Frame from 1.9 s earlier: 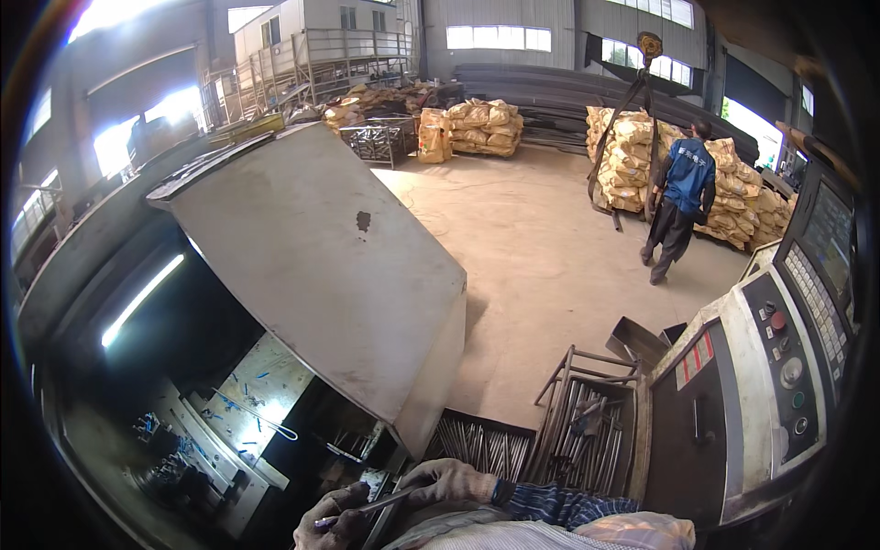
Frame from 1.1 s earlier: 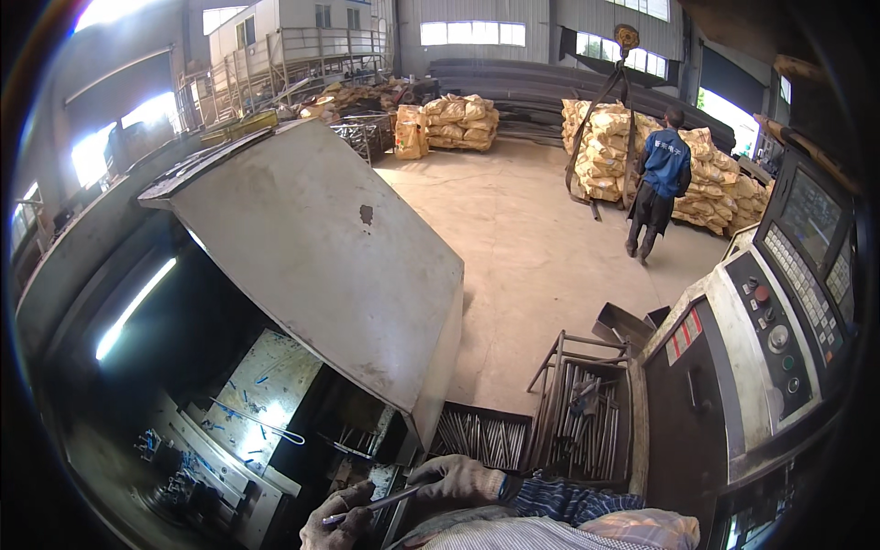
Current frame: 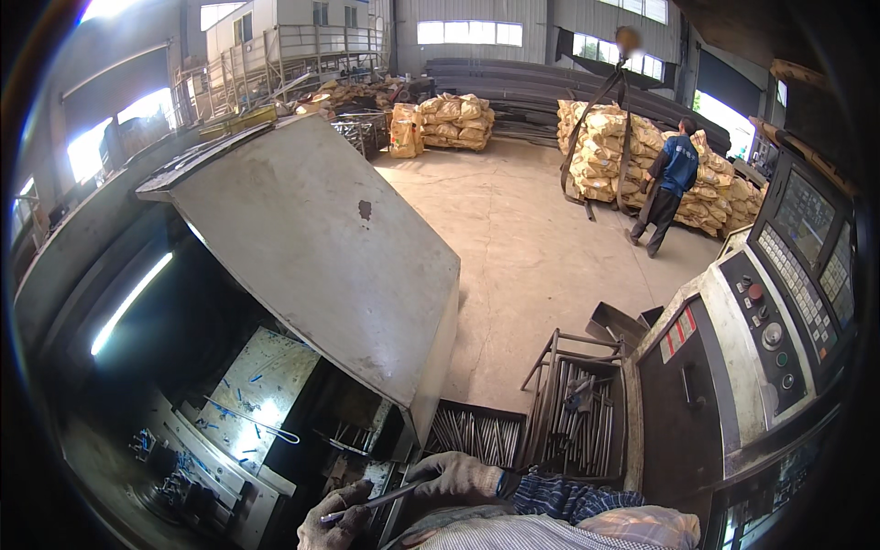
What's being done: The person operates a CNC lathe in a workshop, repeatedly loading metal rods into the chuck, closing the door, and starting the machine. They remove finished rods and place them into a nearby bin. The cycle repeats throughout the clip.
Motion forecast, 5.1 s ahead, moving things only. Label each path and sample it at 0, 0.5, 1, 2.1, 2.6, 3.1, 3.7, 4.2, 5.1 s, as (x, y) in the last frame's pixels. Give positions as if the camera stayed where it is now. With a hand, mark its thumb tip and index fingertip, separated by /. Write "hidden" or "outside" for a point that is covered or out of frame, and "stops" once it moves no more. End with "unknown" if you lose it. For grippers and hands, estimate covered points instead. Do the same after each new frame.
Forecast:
steel rod with machined tip: (371, 502) (372, 505) (369, 509) (415, 475) (422, 478) (413, 479) (375, 463) (207, 435) (186, 469)
steel rod with machined tip: hidden hidden hidden hidden hidden (167, 489) (156, 384) hidden hidden
left hand: (360, 506)/(366, 484) (361, 510)/(367, 487) (352, 523)/(364, 493) (168, 439)/(158, 440) (197, 458)/(193, 455) (191, 477)/(185, 470) (173, 410)/(149, 396) unknown
right hand: (419, 482)/(407, 480) (420, 484)/(404, 480) (417, 491)/(404, 484) (443, 478)/(446, 471) (455, 480)/(460, 478) (445, 479)/(455, 477) (407, 468)/(419, 463) (230, 428)/(243, 417) (195, 457)/(192, 447)

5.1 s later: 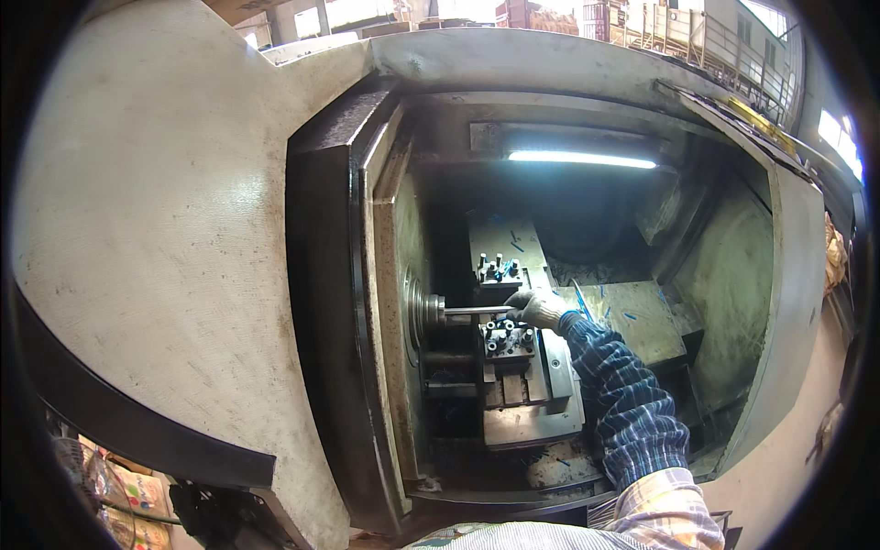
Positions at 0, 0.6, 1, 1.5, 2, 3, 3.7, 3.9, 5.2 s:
steel rod with machined tip: (481, 311) (450, 308) (453, 311) hidden hidden hidden hidden hidden hidden
left hand: (233, 518)/(174, 482) (224, 508)/(171, 476) (220, 491)/(176, 458) (286, 489)/(252, 456) (498, 531)/(537, 514) outside outside outside/(631, 549) unknown
right hand: (508, 316)/(509, 304) (448, 323)/(451, 311) (461, 322)/(457, 314) (560, 429)/(580, 394) outside outside outside outside unknown

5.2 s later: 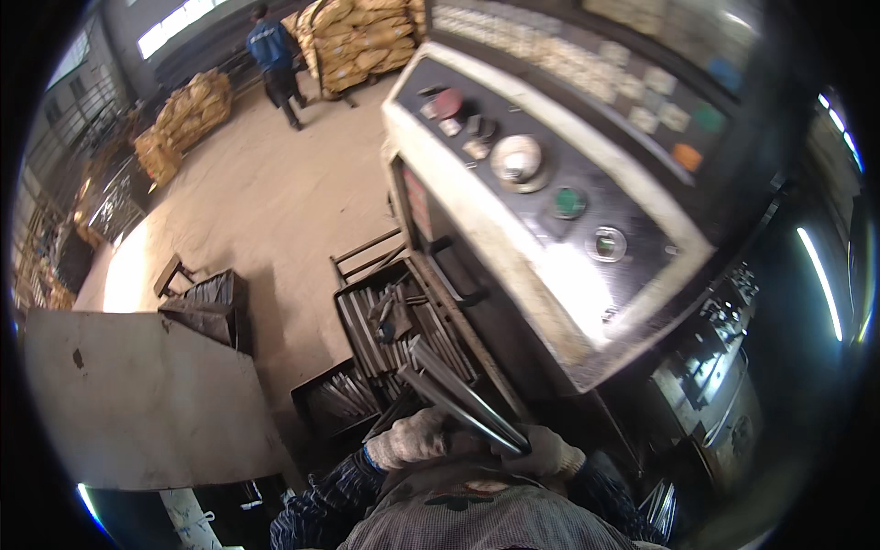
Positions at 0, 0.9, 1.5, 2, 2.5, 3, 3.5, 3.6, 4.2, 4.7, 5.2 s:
steel rod with machined tip: hidden (735, 296) (735, 296) (700, 276) (674, 262) (784, 363) (713, 313) (658, 301) (386, 279) (355, 239) (362, 273)
bunch of steel rods: (463, 396) (672, 495) (641, 500) (643, 485) (656, 488) stops
plain steel rod: hidden hidden hidden hidden (664, 501) (670, 484) (733, 360) (729, 335) (701, 289) (698, 281) (700, 270)
left hand: (452, 444)/(465, 413) (692, 450)/(712, 418) (738, 399)/(745, 380) (740, 285)/(740, 264) (685, 270)/(683, 267) (780, 361)/(785, 355) (813, 324)/(793, 271) (781, 311)/(748, 259) (514, 210)/(480, 164) (500, 200)/(469, 162) (516, 233)/(494, 186)
right hand: (502, 470)/(499, 447) (641, 509)/(641, 509) (632, 496)/(644, 504) (630, 506)/(628, 517) (643, 515)/(645, 511) (651, 500)/(652, 497) (728, 400)/(732, 402) (730, 373)/(736, 376) (711, 305)/(717, 311) (701, 294)/(706, 297) (692, 280)/(695, 283)

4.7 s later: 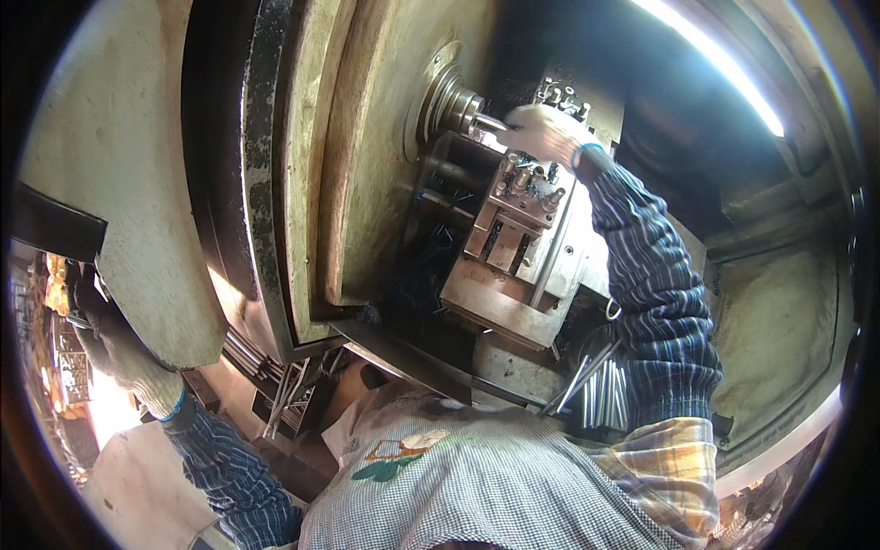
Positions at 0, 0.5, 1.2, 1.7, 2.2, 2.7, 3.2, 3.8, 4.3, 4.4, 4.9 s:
steel rod with machined tip: (103, 334) (112, 356) (271, 435) (278, 543) outside (263, 546) (259, 512) (267, 532) (259, 522) (255, 509) (240, 483)
plain steel rod: (492, 125) (482, 111) hidden hidden hidden hidden hidden hidden hidden hidden hidden
left hand: (85, 297)/(82, 267) (94, 316)/(86, 282) (233, 417)/(226, 394) outside/(245, 534) outside outside outside outside outside outside outside
right hand: (499, 140)/(521, 138) (468, 130)/(492, 128) (458, 290)/(429, 238) (327, 485)/(304, 457) outside/(290, 540) (266, 523)/(264, 523) (251, 501)/(248, 498) (259, 521)/(255, 518) (255, 518)/(250, 514) (254, 510)/(248, 506) (250, 494)/(246, 491)

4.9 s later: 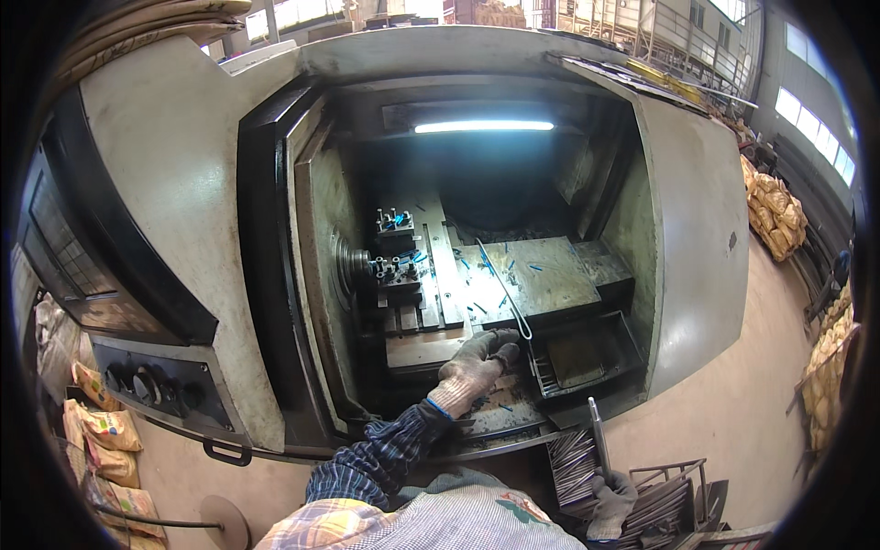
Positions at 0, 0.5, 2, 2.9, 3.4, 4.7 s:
steel rod with machined tip: (601, 443) (536, 377) (490, 371) (511, 392) (590, 457) (415, 266)
left hand: (515, 352)/(515, 339) (481, 380)/(483, 364) (446, 406)/(455, 393) (461, 246)/(449, 240) (411, 265)/(406, 261) (167, 418)/(145, 398)
right hand: (596, 480)/(601, 473) (557, 405)/(561, 396) (510, 405)/(514, 384) (534, 425)/(536, 412) (581, 485)/(588, 479) (443, 267)/(459, 270)

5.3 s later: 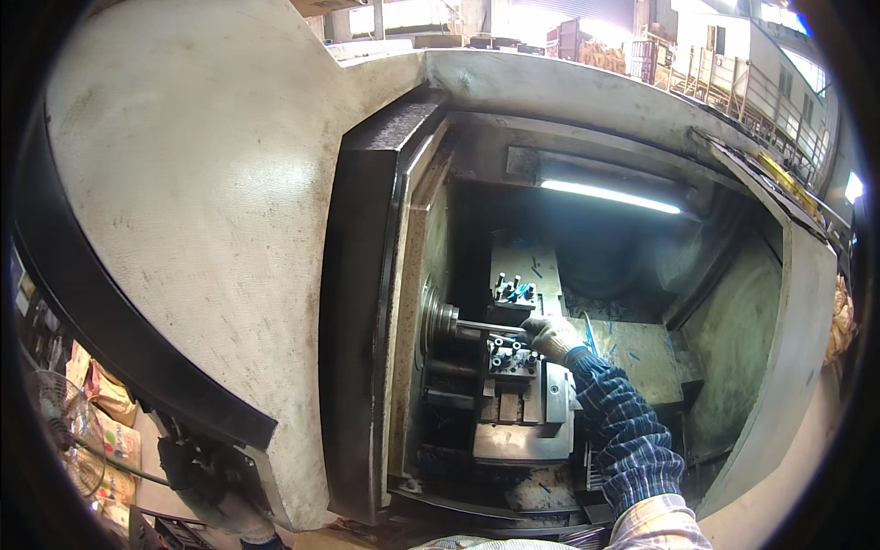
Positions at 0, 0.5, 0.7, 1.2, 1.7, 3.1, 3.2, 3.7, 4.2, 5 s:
steel rod with machined tip: (491, 327) (491, 329) (492, 327) (465, 321) (462, 323) hidden hidden hidden hidden hidden
left hand: (194, 478)/(166, 442) (209, 475)/(170, 431) (222, 467)/(178, 431) (205, 474)/(171, 427) (231, 481)/(201, 456) unknown
right hand: (520, 335)/(525, 330) (513, 335)/(525, 326) (503, 334)/(520, 327) (465, 355)/(459, 317) (458, 331)/(480, 305) outside outside unknown

